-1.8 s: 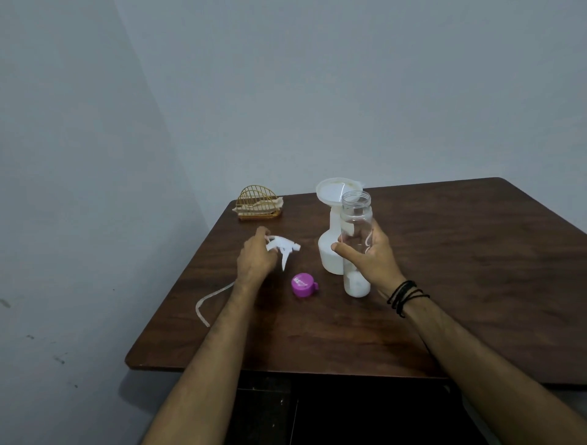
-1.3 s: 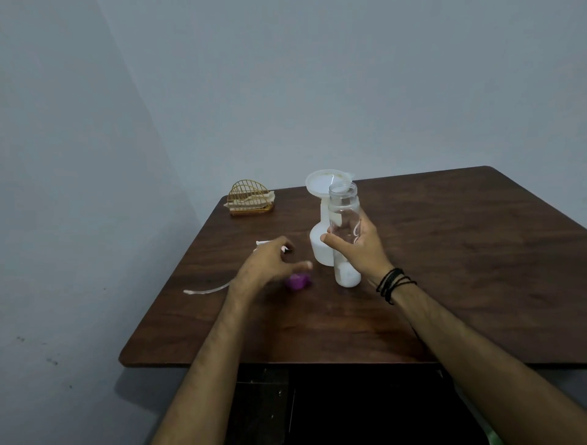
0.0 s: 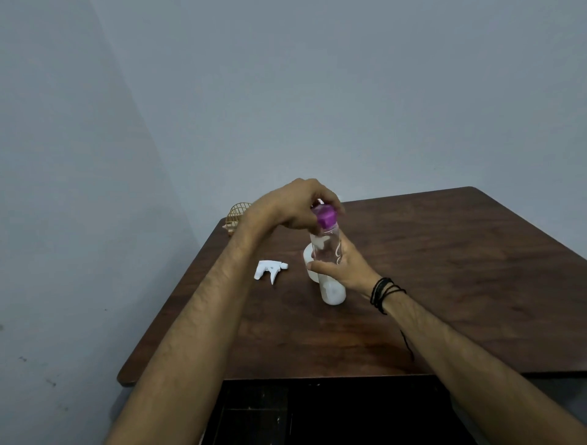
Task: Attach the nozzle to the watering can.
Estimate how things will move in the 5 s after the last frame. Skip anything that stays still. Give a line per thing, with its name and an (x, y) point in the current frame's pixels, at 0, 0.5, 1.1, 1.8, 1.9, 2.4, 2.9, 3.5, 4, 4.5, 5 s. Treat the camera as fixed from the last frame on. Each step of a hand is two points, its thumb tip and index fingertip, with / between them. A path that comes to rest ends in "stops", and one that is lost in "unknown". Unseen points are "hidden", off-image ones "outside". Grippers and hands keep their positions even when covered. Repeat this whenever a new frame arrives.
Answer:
tall clear plastic bottle: (328, 260) (329, 260) (328, 262) (340, 264) (352, 263) (408, 243) (402, 199) (404, 178) stops
purple bottle cap: (326, 217) (326, 216) (321, 225) (335, 216) (349, 215) (432, 196) (409, 163) (406, 145) stops
left hand: (320, 232)/(339, 211) (342, 240)/(348, 221) (347, 217)/(324, 199) (350, 227)/(340, 211) (357, 227)/(349, 198) (380, 286)/(371, 264) (390, 254)/(373, 238) (394, 251)/(375, 234) (394, 251)/(374, 235) (390, 268)/(372, 249) (335, 286)/(331, 289)
right hand: (307, 264)/(314, 229) (307, 266)/(314, 232) (307, 267)/(314, 234) (320, 269)/(326, 232) (333, 265)/(340, 230) (386, 246)/(408, 232) (386, 208)/(404, 190) (391, 194)/(409, 178) (395, 212)/(431, 193) (394, 222)/(424, 204) (374, 244)/(388, 228)

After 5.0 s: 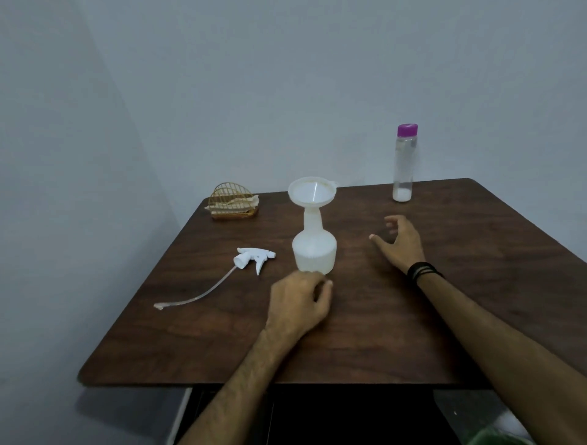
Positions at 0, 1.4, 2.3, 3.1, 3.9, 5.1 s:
white plastic funnel: (312, 192) (328, 164) (423, 243) (440, 194) (442, 188) (442, 188)
white spray nozzle with tube: (253, 256) (272, 255) (271, 255) (271, 255) (271, 255) (269, 229)
left hand: (328, 283)/(324, 285) (266, 259)/(258, 251) (391, 292)/(386, 265) (415, 249)/(395, 227) (408, 256)/(391, 235) (262, 231)/(260, 234)
right hand: (370, 236)/(386, 220) (308, 175)/(333, 156) (425, 231)/(432, 238) (444, 186)/(447, 188) (413, 212)/(417, 216) (315, 237)/(330, 222)

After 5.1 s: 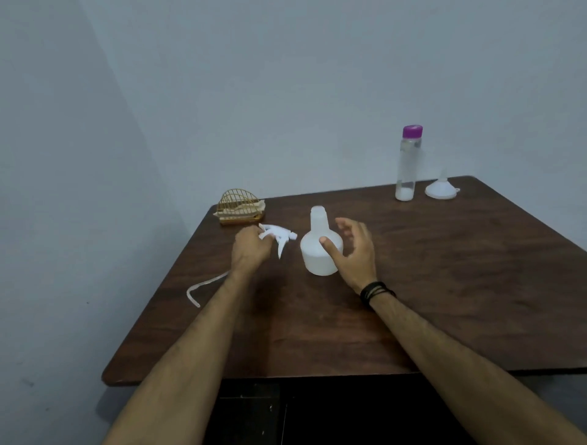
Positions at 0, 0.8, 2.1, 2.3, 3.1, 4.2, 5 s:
white spray nozzle with tube: (277, 234) (261, 41) (282, 94) (301, 131) (321, 190) (321, 203) (320, 204)
left hand: (270, 235)/(268, 239) (261, 68)/(266, 77) (285, 112)/(290, 117) (301, 145)/(298, 151) (329, 204)/(316, 205) (320, 215)/(318, 206) (324, 217)/(319, 209)
right hand: (322, 239)/(336, 225) (286, 186)/(279, 191) (314, 201)/(310, 203) (311, 214)/(310, 207) (309, 228)/(310, 219) (311, 232)/(314, 223) (315, 232)/(314, 220)

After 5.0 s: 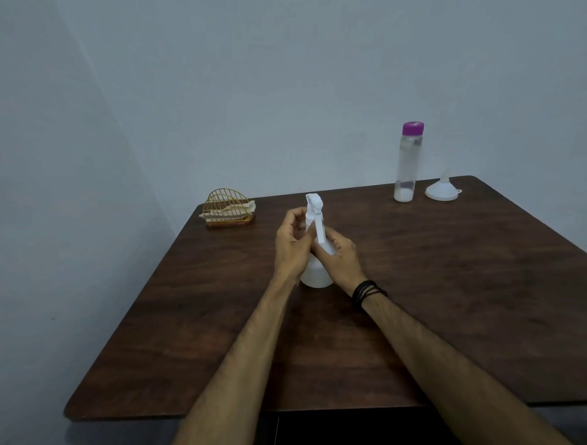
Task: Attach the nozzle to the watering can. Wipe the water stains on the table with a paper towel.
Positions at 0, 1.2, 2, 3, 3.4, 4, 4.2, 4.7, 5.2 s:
white spray nozzle with tube: (314, 207) (335, 212) (384, 237) (386, 238) (342, 198) (324, 151) (332, 150) (356, 145) (356, 146)
translucent white spray bottle: (316, 264) (344, 274) (422, 291) (421, 293) (363, 264) (339, 202) (344, 197) (361, 185) (359, 189)
left hand: (318, 222)/(313, 212) (358, 292)/(340, 252) (459, 300)/(422, 290) (455, 306)/(426, 299) (391, 285)/(346, 253) (363, 216)/(323, 196) (365, 209)/(330, 192) (377, 200)/(343, 180) (302, 206)/(290, 206)
right hand: (308, 240)/(307, 225) (324, 245)/(328, 218) (367, 224)/(363, 248) (363, 230)/(362, 247) (345, 208)/(333, 227) (363, 234)/(368, 219) (360, 231)/(367, 216) (359, 230)/(367, 213) (357, 231)/(363, 219)

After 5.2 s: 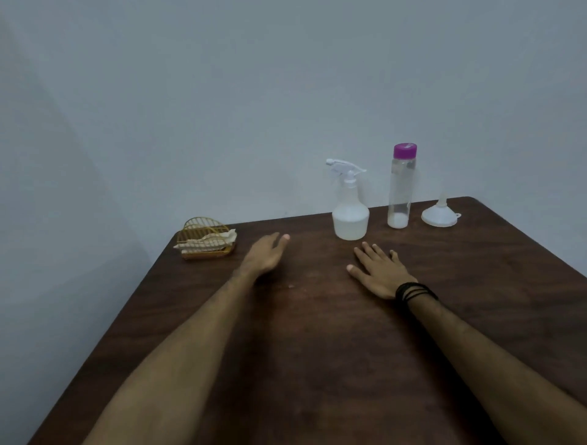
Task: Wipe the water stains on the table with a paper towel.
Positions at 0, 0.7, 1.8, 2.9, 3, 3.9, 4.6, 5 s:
white paper towel: hidden (214, 238) (227, 207) (271, 284) (283, 268) (300, 294) (286, 279) (285, 286)
left hand: (287, 236)/(275, 234) (229, 279)/(213, 266) (230, 279)/(214, 265) (268, 273)/(271, 268) (261, 270)/(260, 264) (243, 293)/(233, 276) stops
right hand: (349, 264)/(356, 248) (242, 235)/(244, 226) (240, 186)/(241, 190) (274, 286)/(268, 272) (288, 267)/(284, 261) (311, 290)/(297, 285) (295, 276)/(286, 267) (282, 284)/(287, 285)

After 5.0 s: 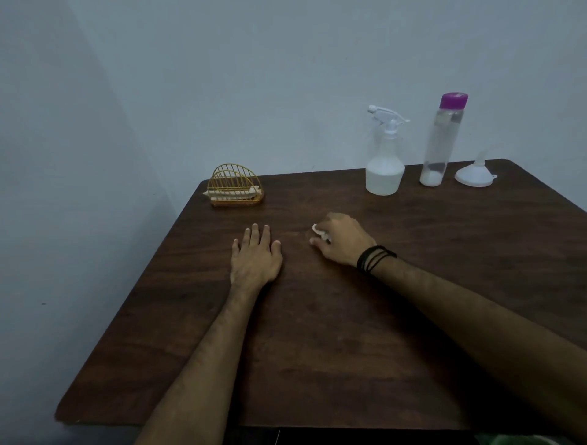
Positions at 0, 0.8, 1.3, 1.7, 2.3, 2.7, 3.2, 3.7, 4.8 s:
white paper towel: (321, 233) (299, 223) (307, 226) (309, 229) (296, 233) (294, 217) (298, 217) (339, 217) (308, 220)
right hand: (316, 232)/(319, 234) (307, 222)/(297, 219) (309, 225)/(301, 220) (310, 230)/(306, 226) (298, 232)/(298, 234) (306, 218)/(291, 211) (310, 218)/(295, 207) (353, 221)/(339, 208) (304, 239)/(312, 215)

